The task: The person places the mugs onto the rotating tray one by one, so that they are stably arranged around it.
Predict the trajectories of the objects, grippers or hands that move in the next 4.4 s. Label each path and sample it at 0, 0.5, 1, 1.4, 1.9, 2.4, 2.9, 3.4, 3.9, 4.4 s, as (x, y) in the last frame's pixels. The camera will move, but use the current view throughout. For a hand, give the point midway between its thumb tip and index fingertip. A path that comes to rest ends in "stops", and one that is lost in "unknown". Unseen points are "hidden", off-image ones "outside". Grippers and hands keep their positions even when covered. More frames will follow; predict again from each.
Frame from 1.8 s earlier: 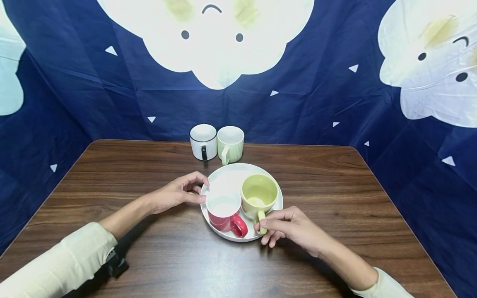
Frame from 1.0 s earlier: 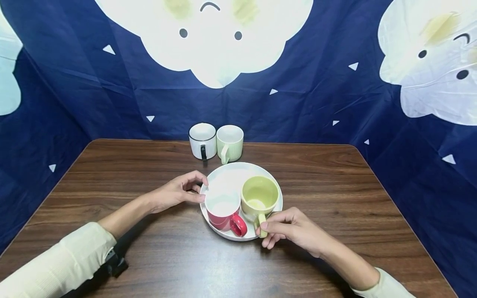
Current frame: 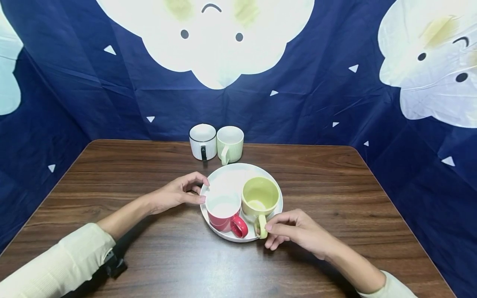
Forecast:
yellow-green mug: (260, 199) (259, 200) (259, 200) (259, 200) (261, 199) (263, 197) (264, 193) (265, 191) stops
red mug with white interior: (224, 211) (224, 211) (224, 211) (224, 211) (225, 212) (230, 214) (234, 216) (238, 216) (241, 216) (243, 216)
left hand: (201, 195) (202, 192) (199, 178) (196, 165) (194, 153) (197, 150) (199, 150) (196, 149) (189, 150) (183, 152)
right hand: (260, 233) (274, 217) (272, 213) (272, 214) (273, 209) (274, 203) (273, 197) (273, 192) (271, 189) (271, 187)

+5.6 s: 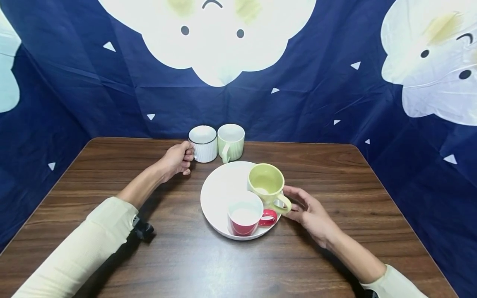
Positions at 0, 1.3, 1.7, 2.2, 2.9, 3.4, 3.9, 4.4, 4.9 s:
yellow-green mug: (266, 185) (264, 180) (264, 179) (263, 177) stops
red mug with white interior: (245, 214) (253, 213) (255, 212) (257, 211) (262, 209) stops
white mug with black rim: (203, 143) (203, 144) (203, 144) (203, 144) (203, 144) (199, 146) (194, 147) (189, 148) (187, 150)
left hand: (183, 150) (183, 151) (183, 151) (183, 150) (183, 150) (178, 151) (171, 153) (166, 156) (164, 160)
right hand: (277, 202) (274, 198) (274, 195) (273, 194) stops

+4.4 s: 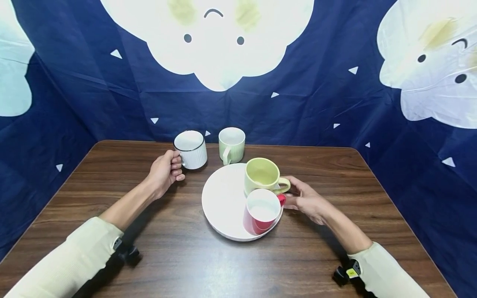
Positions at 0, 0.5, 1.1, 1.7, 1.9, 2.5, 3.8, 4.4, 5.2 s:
white mug with black rim: (191, 150) (189, 152) (190, 156) (191, 157) (191, 158) (194, 160) (211, 170) (217, 178) (221, 191)
left hand: (168, 157) (166, 162) (168, 167) (167, 170) (166, 171) (168, 174) (185, 184) (190, 191) (195, 202)

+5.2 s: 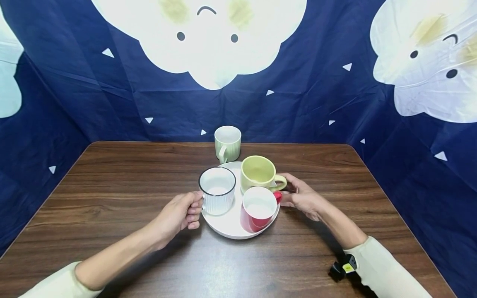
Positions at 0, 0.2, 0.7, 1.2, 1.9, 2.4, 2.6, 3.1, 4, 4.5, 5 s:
white mug with black rim: (218, 190) (217, 191) (216, 192) (217, 193) (221, 195) (221, 195) (222, 196) (221, 200) (221, 203) stops
left hand: (192, 201) (191, 202) (191, 204) (195, 207) (211, 218) (206, 220) (210, 223) (219, 230) (224, 234) (211, 226) (196, 210)

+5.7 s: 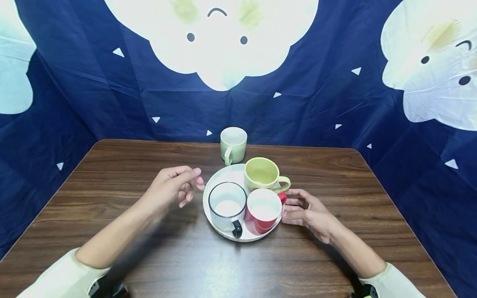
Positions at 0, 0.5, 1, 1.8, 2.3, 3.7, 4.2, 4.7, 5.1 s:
yellow-green mug: (262, 176) (262, 176) (261, 175) (256, 173) (255, 173) (251, 172) (251, 172) (248, 172) (247, 172)
red mug with white interior: (263, 210) (263, 210) (265, 210) (270, 204) (270, 204) (273, 198) (273, 197) (274, 193) (273, 191)
white mug with black rim: (227, 206) (227, 206) (229, 207) (237, 211) (238, 211) (243, 213) (244, 213) (249, 213) (251, 213)
left hand: (194, 178) (196, 170) (199, 165) (201, 160) (207, 156) (221, 154) (223, 156) (218, 154) (213, 151)

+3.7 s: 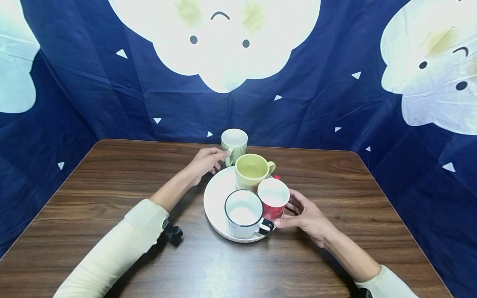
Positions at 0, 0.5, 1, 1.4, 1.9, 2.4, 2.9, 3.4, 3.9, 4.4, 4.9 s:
yellow-green mug: (252, 173) (251, 173) (249, 173) (247, 173) (245, 174) (243, 174) (240, 174) (237, 175) stops
red mug with white interior: (273, 199) (273, 198) (274, 194) (273, 192) (273, 191) (272, 185) (271, 182) (268, 177) (265, 174) stops
white mug with black rim: (244, 214) (245, 214) (249, 214) (251, 214) (253, 214) (258, 213) (261, 212) (265, 209) (267, 206) stops
left hand: (222, 156) (224, 157) (219, 155) (214, 152) stops
right hand: (271, 206) (271, 206) (273, 204) (273, 203) (273, 201) (273, 197) (274, 194) (273, 189) (272, 185) (276, 186) (280, 198)

